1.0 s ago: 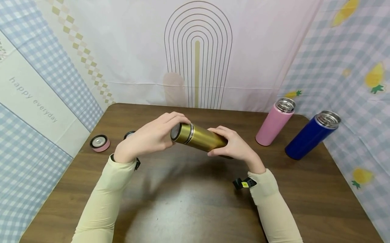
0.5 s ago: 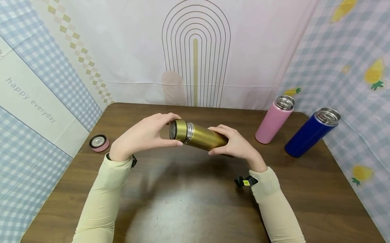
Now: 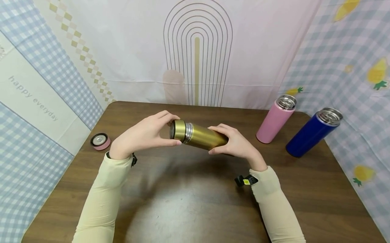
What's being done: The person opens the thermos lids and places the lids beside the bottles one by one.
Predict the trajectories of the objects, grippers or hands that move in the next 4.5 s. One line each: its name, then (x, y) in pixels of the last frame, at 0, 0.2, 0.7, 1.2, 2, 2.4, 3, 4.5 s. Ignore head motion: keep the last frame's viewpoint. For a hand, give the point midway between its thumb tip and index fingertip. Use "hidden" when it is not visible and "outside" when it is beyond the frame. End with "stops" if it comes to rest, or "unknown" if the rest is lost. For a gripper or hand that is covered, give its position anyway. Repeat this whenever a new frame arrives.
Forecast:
gold thermos bottle: (207, 139) (207, 139) (206, 140) (208, 138) (213, 132) (215, 131) (215, 131) (246, 127)
gold thermos lid: (178, 130) (178, 131) (176, 133) (171, 130) (151, 121) (153, 117) (163, 114) (160, 122)
left hand: (181, 134) (180, 135) (179, 135) (174, 130) (153, 122) (156, 116) (164, 113) (161, 122)
right hand: (209, 141) (208, 142) (208, 143) (212, 140) (216, 135) (218, 135) (218, 134) (246, 127)

